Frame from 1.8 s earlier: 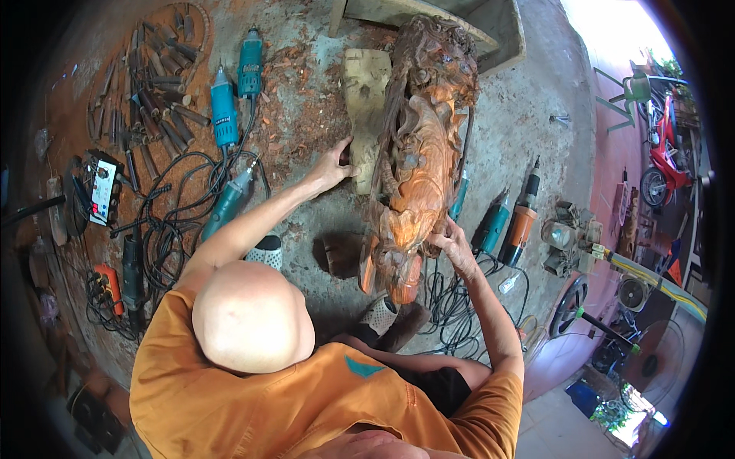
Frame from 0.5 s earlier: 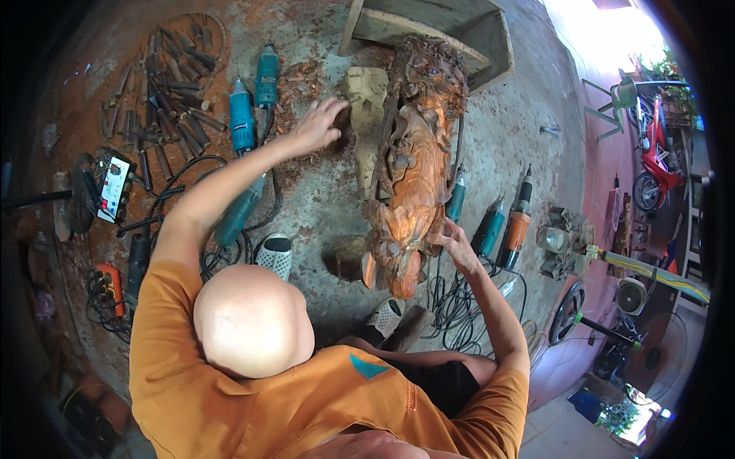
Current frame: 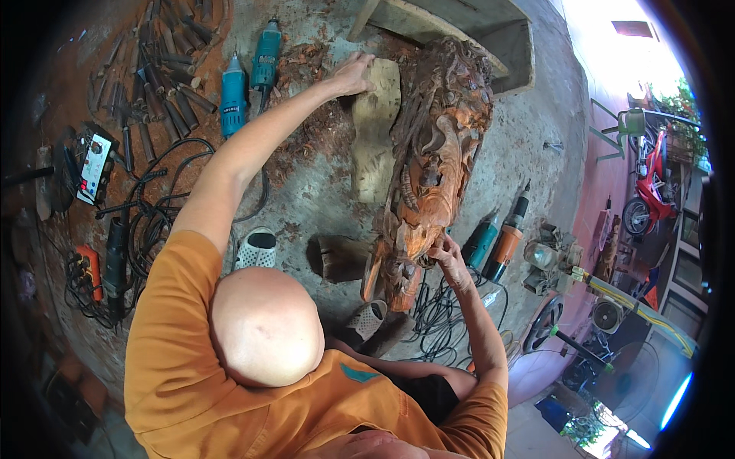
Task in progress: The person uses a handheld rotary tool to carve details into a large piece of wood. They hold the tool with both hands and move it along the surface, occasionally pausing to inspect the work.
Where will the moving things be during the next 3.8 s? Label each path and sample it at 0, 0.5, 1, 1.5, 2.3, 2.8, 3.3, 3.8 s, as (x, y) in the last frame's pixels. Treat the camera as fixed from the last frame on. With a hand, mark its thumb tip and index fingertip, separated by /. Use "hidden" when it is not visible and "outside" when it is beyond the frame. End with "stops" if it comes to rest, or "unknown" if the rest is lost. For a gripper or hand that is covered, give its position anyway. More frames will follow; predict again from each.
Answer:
teal rotary tool: hidden hidden hidden hidden (231, 190) (230, 179) (228, 178) (245, 197)
pale wooden block: (374, 129) (385, 137) (384, 141) (381, 140) (389, 152) stops
large carved wood sculpture: (435, 170) (438, 169) (436, 170) (437, 173) (435, 198) stops
left hand: (374, 88)/(371, 57) (384, 98)/(395, 68) (380, 101)/(394, 71) (379, 102)/(384, 71) (210, 214)/(203, 191) (228, 215)/(216, 178) (226, 214)/(215, 178) (231, 250)/(237, 196)
right hand: (430, 251)/(427, 229) (432, 251)/(428, 230) (432, 250)/(428, 232) (431, 248)/(427, 231) (459, 253)/(455, 240) (481, 261)/(475, 248) (488, 261)/(483, 249) (269, 275)/(265, 249)

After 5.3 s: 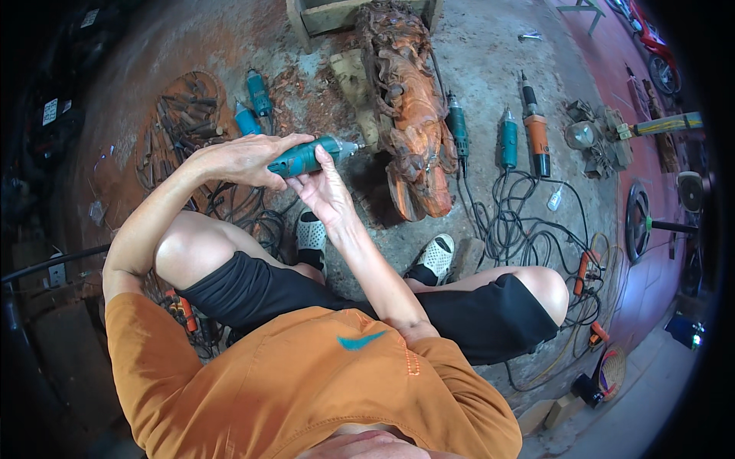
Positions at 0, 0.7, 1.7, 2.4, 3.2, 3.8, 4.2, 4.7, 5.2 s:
teal rotary tool: (310, 156) (305, 155) (313, 152) (307, 155) (303, 155) (305, 156) (313, 159) (325, 158) (336, 160)
left hand: (277, 189)/(308, 136) (268, 159)/(278, 120) (265, 174)/(285, 138) (257, 176)/(278, 142) (249, 178)/(268, 145) (279, 200)/(302, 137) (288, 193)/(313, 137) (296, 180)/(322, 137) (307, 184)/(331, 143)
right hand: (319, 147)/(303, 143) (321, 144)/(312, 137) (346, 133)/(321, 133) (333, 138)/(309, 135) (329, 137)/(310, 133) (306, 151)/(295, 147) (320, 154)/(308, 150) (336, 148)/(320, 146) (346, 150)/(328, 149)

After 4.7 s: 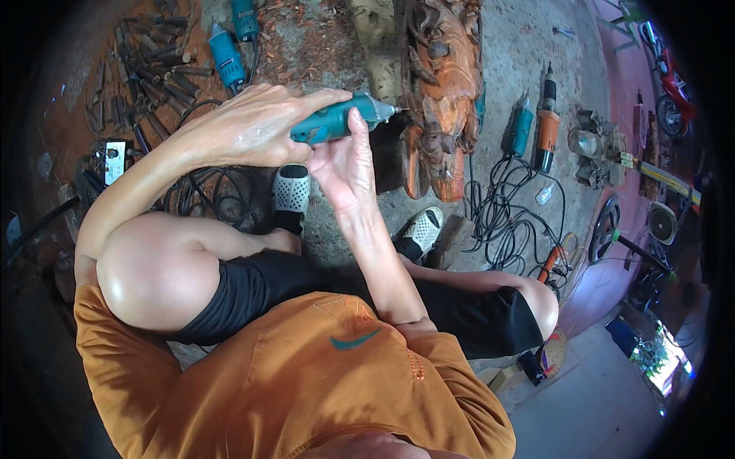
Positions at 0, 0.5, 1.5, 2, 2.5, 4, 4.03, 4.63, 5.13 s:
teal rotary tool: (339, 119) (352, 123) (350, 121) (344, 112) (348, 104) (345, 95) (345, 96) (344, 101) (340, 95)
left hand: (296, 146)/(340, 91) (310, 152)/(348, 99) (310, 153)/(351, 98) (311, 144)/(346, 87) (315, 137)/(350, 82) (310, 125)/(344, 71) (310, 126)/(345, 72) (306, 130)/(344, 77) (304, 127)/(339, 72)
right hand: (358, 109)/(328, 97) (370, 114)/(338, 103) (365, 111)/(339, 100) (358, 100)/(334, 92) (363, 94)/(334, 87) (361, 83)/(334, 78) (361, 84)/(334, 79) (359, 88)/(330, 83) (353, 82)/(330, 76)

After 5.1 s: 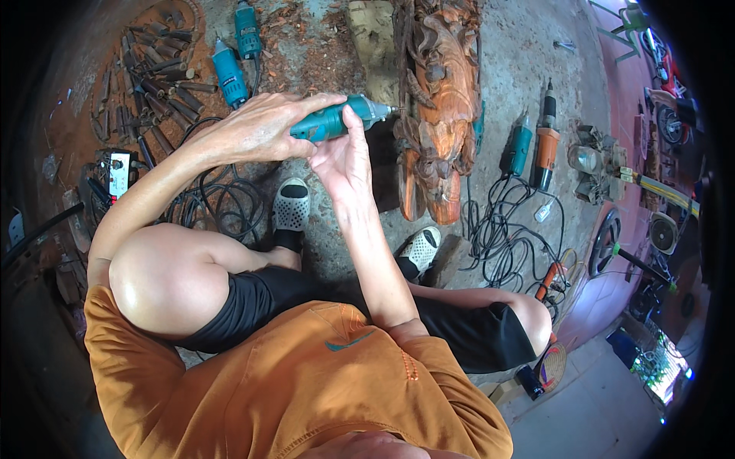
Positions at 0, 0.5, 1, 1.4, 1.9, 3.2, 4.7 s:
teal rotary tool: (338, 119) (336, 100) (335, 109) (336, 102) (335, 91) (342, 84) (335, 88)
left hand: (302, 151)/(337, 96) (306, 136)/(338, 80) (303, 141)/(337, 88) (300, 135)/(336, 80) (303, 125)/(333, 71) (313, 118)/(339, 66) (307, 121)/(335, 68)
right hand: (350, 107)/(328, 100) (349, 88)/(329, 84) (348, 98)/(326, 91) (350, 90)/(326, 82) (349, 78)/(327, 74) (354, 71)/(333, 68) (348, 74)/(328, 71)

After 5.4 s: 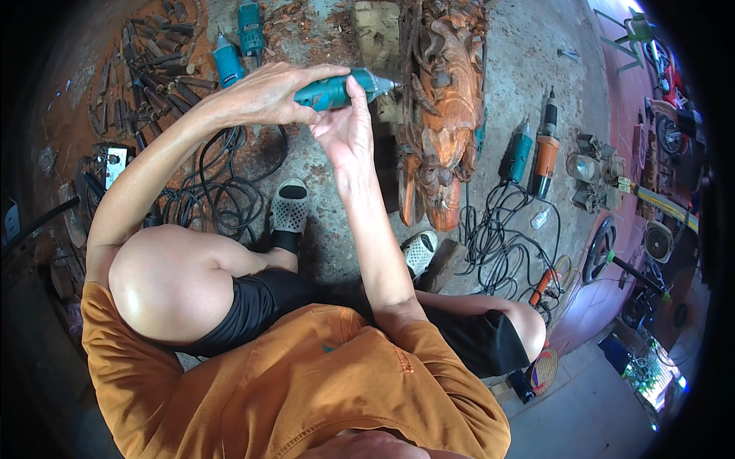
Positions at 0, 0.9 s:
teal rotary tool: (340, 91) (332, 115)
left hand: (310, 127)/(339, 71) (299, 156)/(336, 94)
right hand: (353, 78)/(333, 74) (348, 103)/(324, 94)

